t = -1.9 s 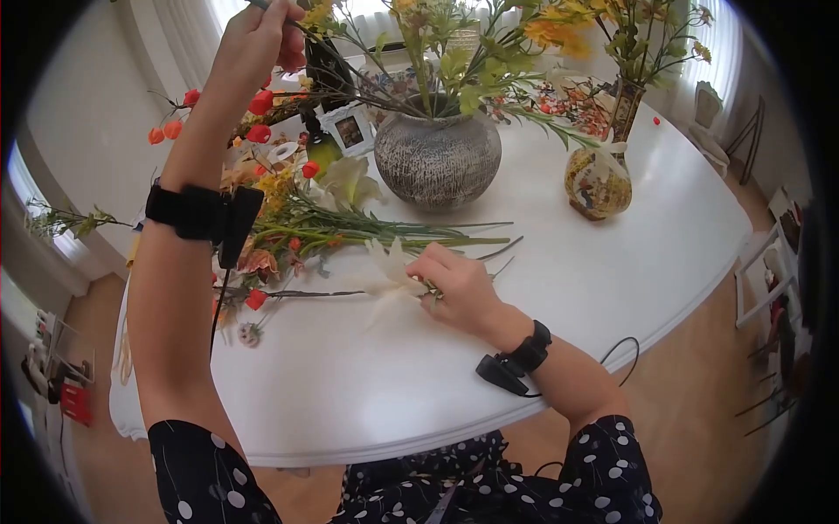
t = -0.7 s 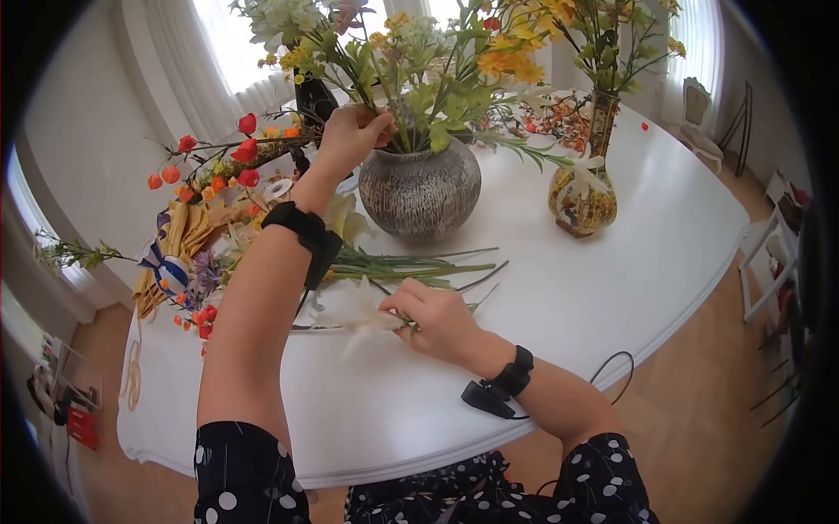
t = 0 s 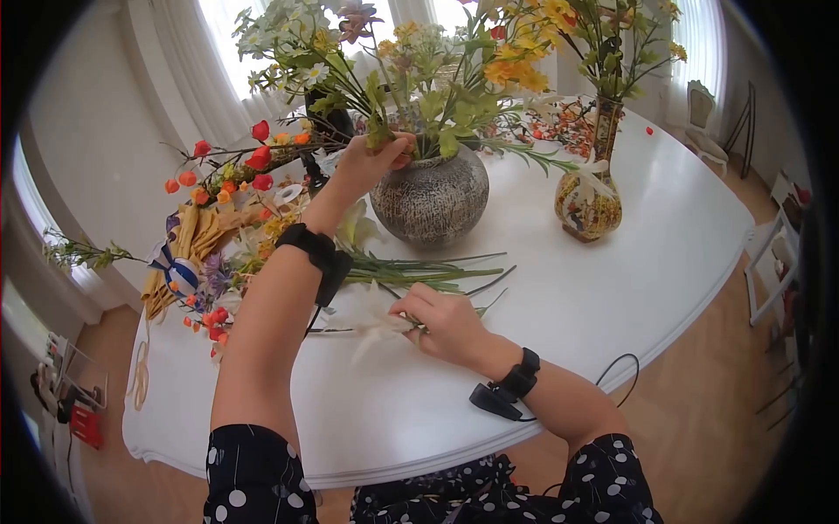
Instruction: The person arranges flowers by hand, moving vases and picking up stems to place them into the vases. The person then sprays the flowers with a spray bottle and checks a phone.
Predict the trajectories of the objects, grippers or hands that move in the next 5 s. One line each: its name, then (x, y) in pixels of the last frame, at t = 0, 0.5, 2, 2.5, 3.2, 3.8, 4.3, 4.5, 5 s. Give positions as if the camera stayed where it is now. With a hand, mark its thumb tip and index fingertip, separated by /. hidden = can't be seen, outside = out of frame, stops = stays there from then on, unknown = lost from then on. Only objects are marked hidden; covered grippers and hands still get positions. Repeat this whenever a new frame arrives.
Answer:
white daisy stem with green leaves: (328, 63) (313, 83) stops
white lily stem: (374, 322) (378, 322) (407, 300) (395, 305) (450, 197) (632, 204) (422, 167) (359, 115) (344, 126)
branch with red and orange lantern blossoms: (219, 322) (219, 322) (218, 347) (232, 333) (233, 334) (236, 335) (226, 339) (220, 343) (214, 344)
left hand: (404, 138)/(412, 138) (350, 198)/(357, 194) (339, 333)/(351, 327) stops
right hand: (407, 327)/(400, 313) (414, 328)/(402, 314) (439, 303)/(421, 278) (429, 307)/(413, 280) (449, 254)/(440, 234) (590, 167)/(586, 151) (355, 183)/(355, 168) (331, 157)/(335, 147) (351, 148)/(355, 139)

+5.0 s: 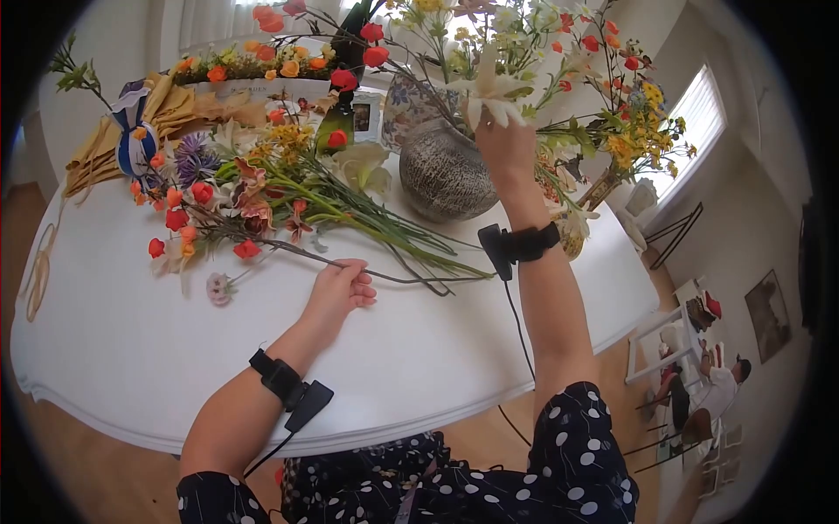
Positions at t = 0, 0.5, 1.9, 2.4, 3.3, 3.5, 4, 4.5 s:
white lily stem: (489, 92) (456, 107) (438, 126) stops
branch with red and orange lantern blossoms: (253, 238) (257, 239) (253, 222) (233, 239) (241, 266) (260, 273) stops
peach orchid stem with green buds: (256, 196) (256, 196) (254, 188) (302, 130) (269, 161) (267, 166) (211, 221) (124, 171)
left hand: (354, 265)/(364, 266) (356, 264)/(364, 266) (355, 262)/(362, 261) (342, 258)/(350, 255) (343, 259)/(354, 263) (366, 275)/(380, 291) (352, 247)/(366, 259) (291, 205)/(308, 213)
right hand: (478, 110)/(481, 105) (457, 126)/(469, 128) (401, 253)/(401, 240) (421, 227)/(421, 224) (422, 234)/(421, 230) (422, 235)/(422, 230) (390, 266)/(388, 254) (396, 262)/(398, 257)

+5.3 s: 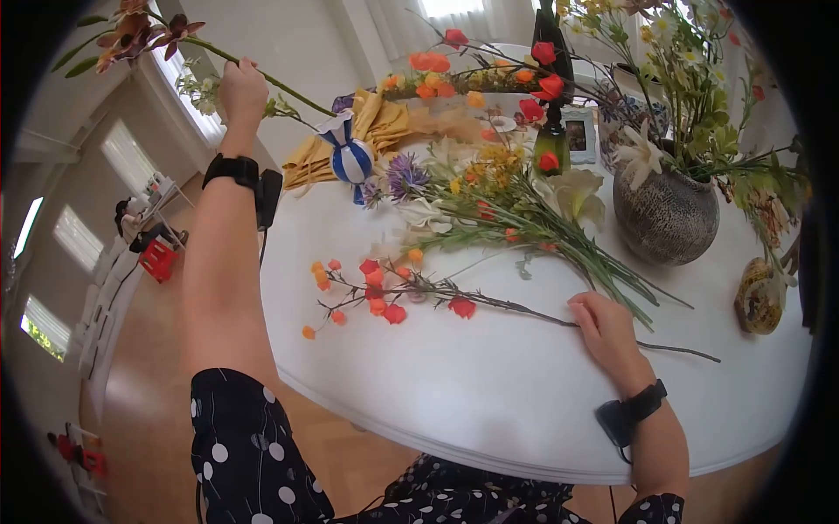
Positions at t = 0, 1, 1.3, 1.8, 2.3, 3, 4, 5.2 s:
branch with red and orange lantern blossoms: (456, 293) (456, 293) (456, 293) (456, 293) (456, 293) (456, 290) (453, 280) (348, 265)
peach orchid stem with green buds: (151, 35) (281, 19) (289, 23) (304, 31) (309, 30) (305, 35) (301, 44) (301, 44)
left hand: (245, 58)/(253, 68) (320, 83)/(318, 97) (329, 91)/(331, 107) (337, 104)/(332, 117) (336, 103)/(331, 110) (323, 113)/(324, 116) (530, 306)/(542, 291) (449, 277)/(465, 271)

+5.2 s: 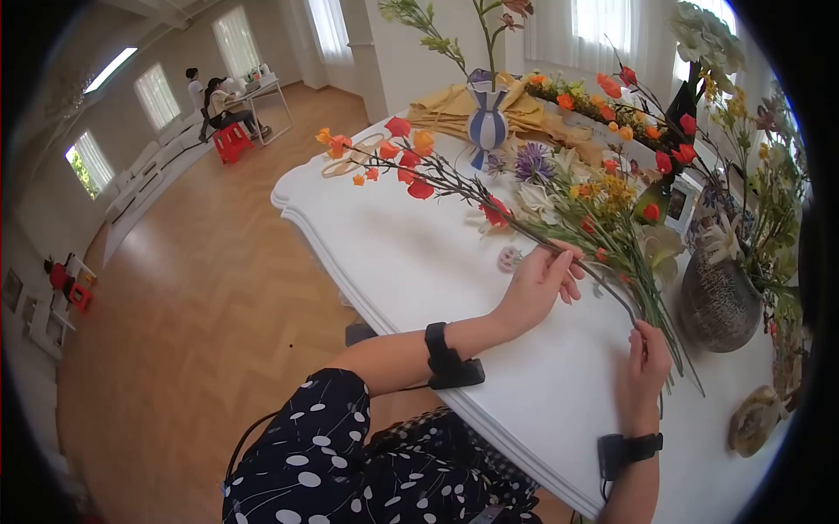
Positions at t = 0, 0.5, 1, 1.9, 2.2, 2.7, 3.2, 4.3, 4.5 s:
branch with red and orange lantern blossoms: (488, 204) (430, 182) (423, 176) (409, 176) (323, 116) (215, 13) outside outside outside
left hand: (567, 253)/(576, 257) (515, 213)/(530, 217) (501, 203)/(516, 209) (485, 195)/(501, 200) (411, 116)/(431, 120) outside outside/(398, 0) (472, 25)/(470, 31) (472, 23)/(470, 30)

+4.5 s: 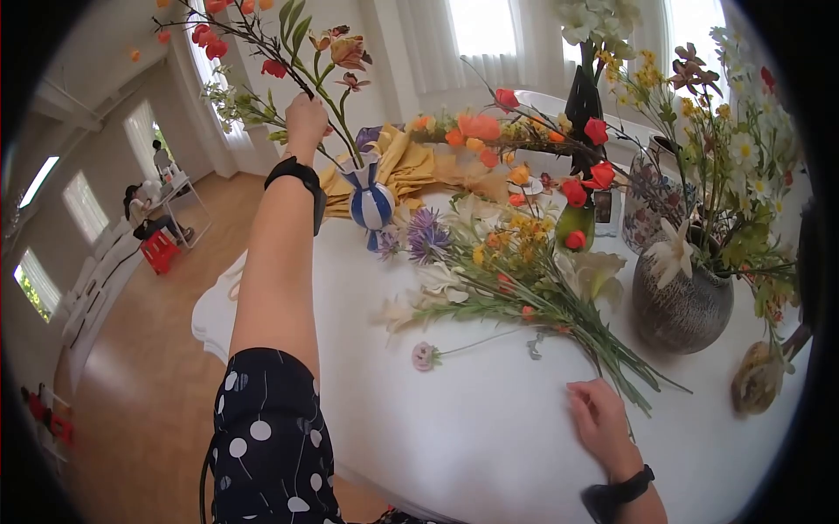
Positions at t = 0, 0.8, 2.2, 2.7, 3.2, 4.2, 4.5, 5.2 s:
branch with red and orange lantern blossoms: (275, 55) (323, 37) (370, 44) (436, 68) (334, 82) (364, 86) (364, 86) (406, 69)
left hand: (318, 97)/(320, 105) (338, 102)/(339, 107) (339, 135)/(349, 121) (352, 135)/(350, 131) (347, 137)/(347, 138) (346, 210)/(340, 205) (346, 246)/(349, 242) (352, 257)/(359, 255)

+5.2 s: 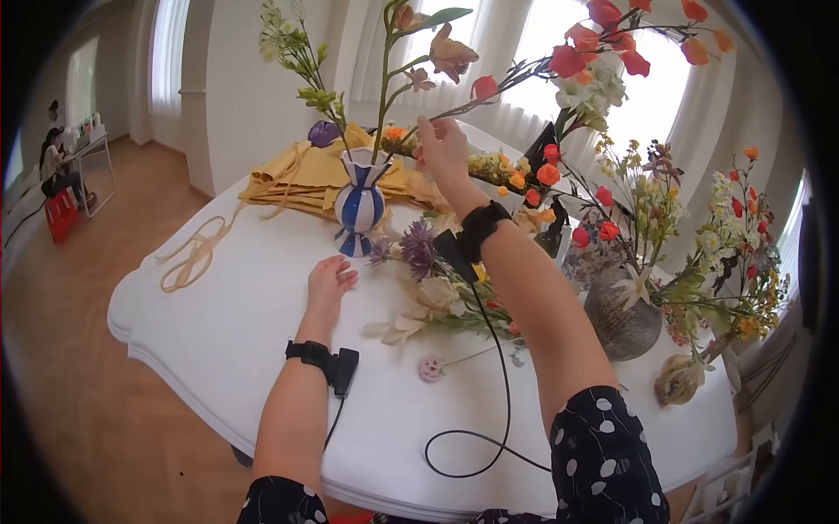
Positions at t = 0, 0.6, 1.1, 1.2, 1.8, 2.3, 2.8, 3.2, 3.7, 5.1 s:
branch with red and orange lantern blossoms: (488, 94) (495, 85) (489, 82) (494, 82) (488, 73) (470, 64) (479, 71) (482, 73) (470, 64) (419, 39)
left hand: (337, 259)/(342, 257) (333, 257)/(340, 257) (388, 171)/(388, 161) (411, 148)/(408, 126) (404, 146)/(405, 134) (402, 145)/(403, 137) (398, 150)/(401, 137) (377, 145)/(369, 125) (379, 125)/(381, 127) (374, 132)/(376, 131)
right hand: (419, 119)/(421, 128) (428, 109)/(424, 112) (425, 109)/(417, 114) (428, 106)/(420, 112) (429, 105)/(421, 113) (426, 107)/(420, 112) (429, 108)/(423, 114) (426, 106)/(420, 112) (413, 105)/(410, 106) (383, 111)/(384, 112)

